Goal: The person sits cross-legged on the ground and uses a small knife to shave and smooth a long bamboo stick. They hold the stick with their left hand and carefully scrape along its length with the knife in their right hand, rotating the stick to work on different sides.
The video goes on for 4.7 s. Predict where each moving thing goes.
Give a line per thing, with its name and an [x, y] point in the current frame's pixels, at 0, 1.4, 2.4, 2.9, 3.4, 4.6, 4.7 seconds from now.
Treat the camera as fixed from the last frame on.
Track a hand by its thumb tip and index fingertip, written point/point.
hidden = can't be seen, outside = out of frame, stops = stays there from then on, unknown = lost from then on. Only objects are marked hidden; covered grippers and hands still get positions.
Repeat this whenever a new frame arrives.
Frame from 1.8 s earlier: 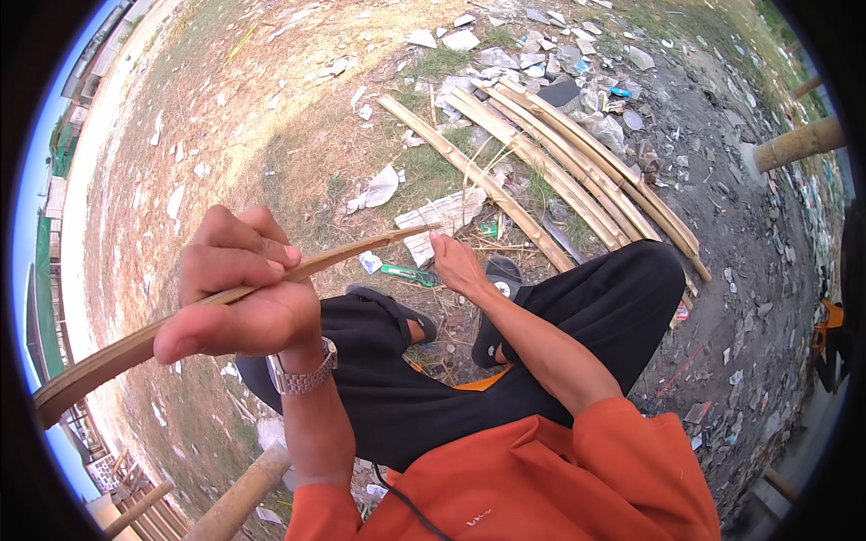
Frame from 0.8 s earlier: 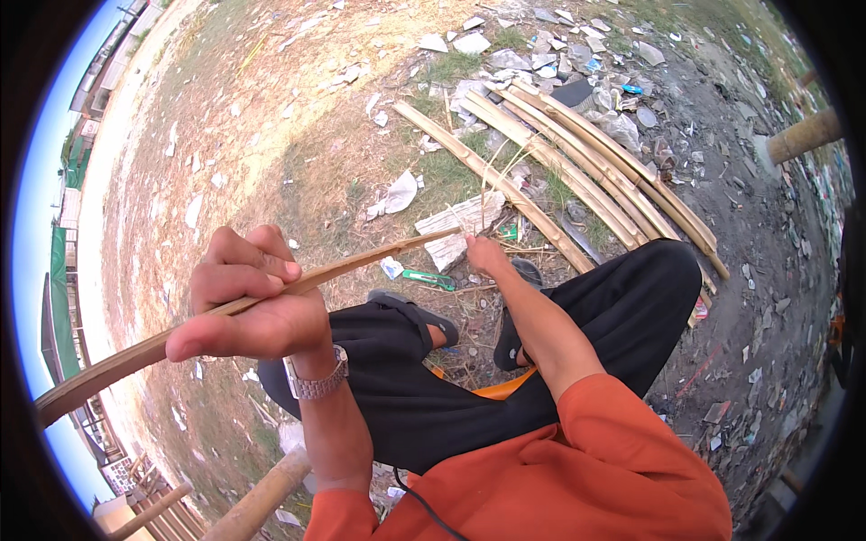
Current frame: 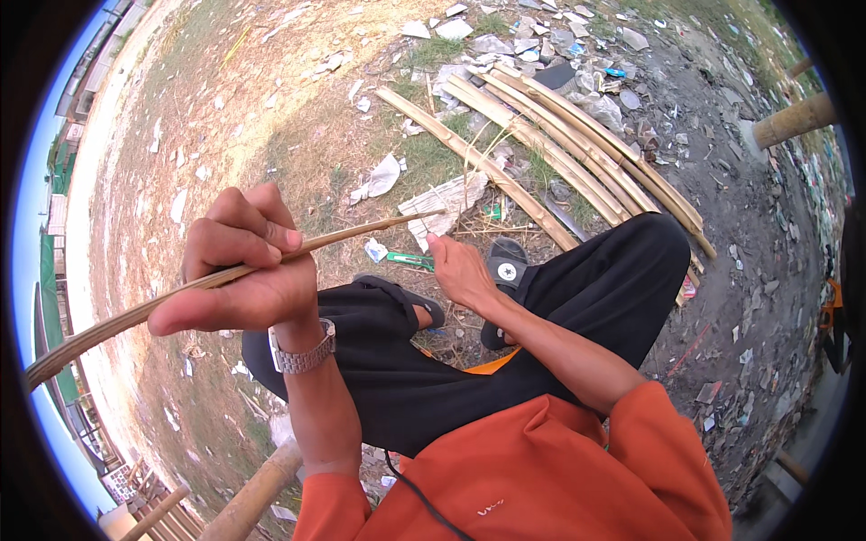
long thin bamboo stick: [309, 246] [296, 239] [292, 242] [293, 234] [299, 242] stops
blue utility knife: [429, 234] [435, 224] [439, 219] [455, 221] [419, 226] [429, 218] [424, 216]
left hand: [158, 353]/[257, 262] [137, 327]/[235, 248] [137, 322]/[233, 250] [132, 329]/[222, 253] [146, 348]/[235, 263] [142, 333]/[236, 250] [141, 333]/[233, 249]
right hand: [431, 236]/[436, 256] [436, 224]/[442, 243] [443, 222]/[451, 234] [453, 219]/[464, 229] [422, 230]/[432, 258] [431, 218]/[433, 239] [429, 215]/[432, 237]

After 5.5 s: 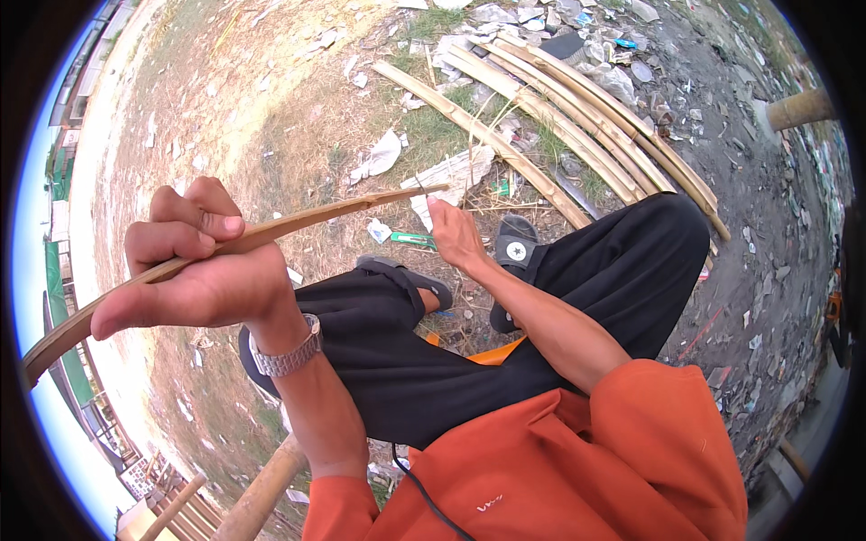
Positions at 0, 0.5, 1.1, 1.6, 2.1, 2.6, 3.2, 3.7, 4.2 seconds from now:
long thin bamboo stick: [260, 234] [272, 235] [272, 233] [258, 230] [114, 269] [192, 279] [194, 266] [181, 279] [175, 279]
blue utility knife: [428, 197] [434, 198] [453, 203] [457, 189] [454, 184] [419, 214] [430, 209] [428, 199] [456, 219]
left hand: [106, 360]/[196, 251] [108, 360]/[205, 261] [111, 356]/[202, 267] [113, 340]/[198, 250] [105, 279]/[201, 230] [131, 350]/[224, 261] [132, 354]/[229, 247] [127, 342]/[225, 249] [124, 326]/[211, 268]
right hand: [434, 199]/[435, 217] [439, 201]/[441, 215] [454, 199]/[458, 215] [463, 186]/[465, 206] [453, 183]/[466, 188] [426, 216]/[441, 248] [436, 217]/[445, 235] [435, 203]/[443, 220] [458, 217]/[471, 227]

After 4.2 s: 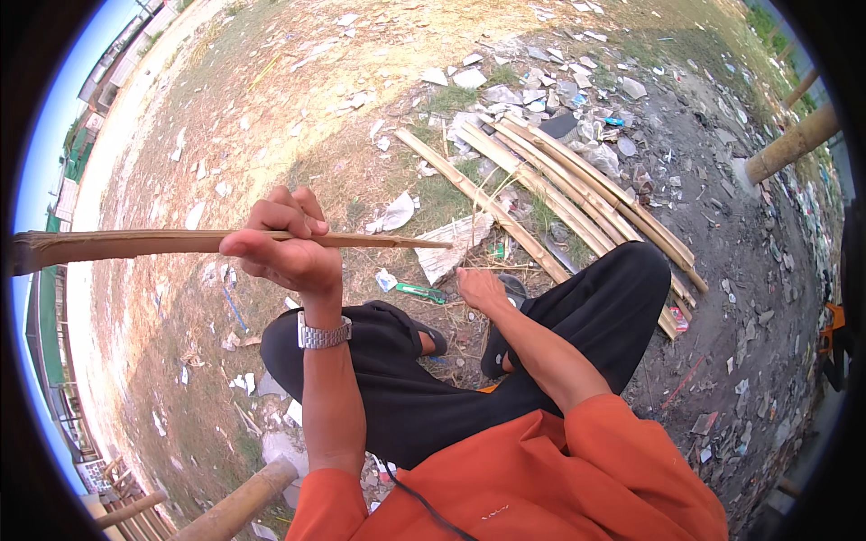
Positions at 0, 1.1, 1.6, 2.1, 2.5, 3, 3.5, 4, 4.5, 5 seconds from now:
long thin bamboo stick: [271, 237] [324, 233] [329, 216] [345, 229] [346, 225] [335, 228] [344, 233] [350, 237] [357, 225] [350, 205]
blue utility knife: [459, 272] [420, 249] [434, 246] [441, 254] [430, 248] [437, 253] [423, 255] [441, 262] [442, 256] [437, 244]
left hand: [220, 252]/[294, 242] [199, 256]/[275, 234] [210, 224]/[287, 210] [208, 261]/[291, 230] [215, 267]/[294, 233] [196, 270]/[280, 228] [208, 281]/[289, 246] [212, 293]/[295, 246] [216, 263]/[300, 231] [226, 215]/[311, 201]
right hand: [461, 270]/[471, 281] [425, 247]/[432, 272] [431, 244]/[437, 266] [442, 247]/[449, 279] [437, 247]/[440, 280] [440, 258]/[448, 265] [431, 261]/[436, 275] [448, 261]/[449, 280] [447, 255]/[450, 273] [445, 246]/[449, 264]

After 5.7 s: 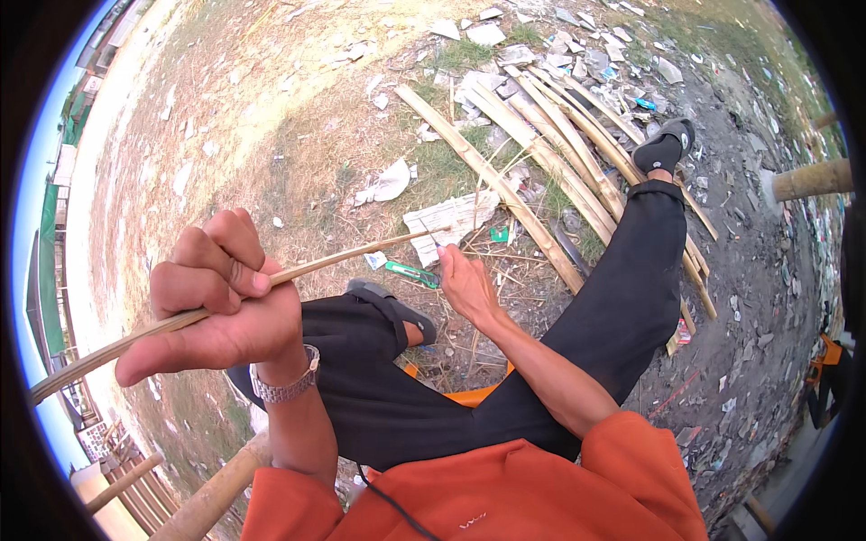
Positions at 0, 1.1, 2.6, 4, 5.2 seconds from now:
long thin bamboo stick: [281, 277] [284, 295] [218, 314] [305, 294] [299, 294]
blue utility knife: [438, 246] [460, 246] [454, 234] [425, 265] [413, 260]
left hand: [126, 381]/[214, 307] [140, 398]/[222, 324] [144, 380]/[238, 300] [145, 409]/[228, 323] [152, 409]/[234, 319]
right hand: [447, 252]/[449, 262] [464, 244]/[470, 252] [458, 237]/[466, 246] [431, 272]/[433, 288] [424, 266]/[426, 281]

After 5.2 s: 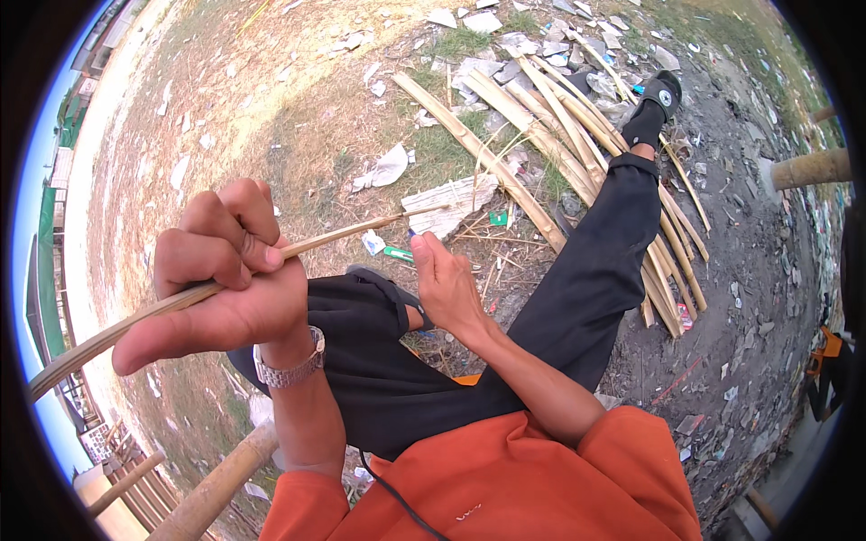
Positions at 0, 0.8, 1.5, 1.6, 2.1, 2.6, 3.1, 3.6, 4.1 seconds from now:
long thin bamboo stick: [292, 250] [292, 249] [302, 253] [297, 254] [318, 253] [311, 250] [135, 189] [137, 202] [254, 212]
blue utility knife: [411, 234] [424, 229] [427, 237] [439, 240] [435, 231] [442, 233] [444, 217] [440, 226] [436, 223]
left hand: [130, 378]/[223, 280] [120, 390]/[214, 292] [131, 392]/[226, 287] [127, 392]/[222, 286] [142, 402]/[240, 289] [139, 393]/[241, 282] [121, 246]/[251, 203] [118, 254]/[249, 204] [90, 291]/[188, 228]
right hand: [423, 240]/[425, 257] [432, 239]/[436, 255] [439, 245]/[441, 263] [443, 242]/[446, 258] [441, 237]/[440, 253] [451, 240]/[451, 253] [445, 222]/[446, 236] stops

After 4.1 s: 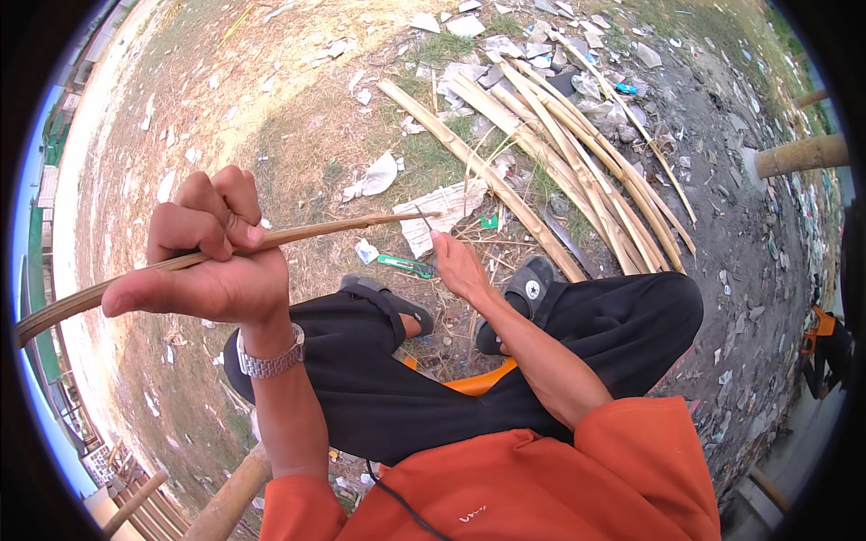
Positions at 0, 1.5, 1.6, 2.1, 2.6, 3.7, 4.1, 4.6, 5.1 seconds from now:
long thin bamboo stick: [275, 238] [309, 245] [316, 237] [322, 226] [321, 226] [322, 231] [313, 221] [297, 231] [296, 232]
blue utility knife: [432, 231] [431, 242] [418, 231] [426, 229] [458, 251] [422, 232] [435, 236] [443, 245] [455, 241]
left hand: [112, 327]/[206, 255] [125, 349]/[230, 256] [128, 347]/[235, 254] [127, 347]/[236, 252] [122, 337]/[236, 244] [129, 352]/[238, 252] [123, 331]/[235, 239] [124, 331]/[227, 242] [121, 323]/[229, 238]
right hand: [439, 236]/[439, 248] [435, 244]/[442, 263] [430, 237]/[435, 256] [436, 236]/[438, 248] [461, 251]/[467, 257] [433, 233]/[432, 263] [436, 237]/[433, 252] [445, 251]/[437, 253] [461, 259]/[452, 257]

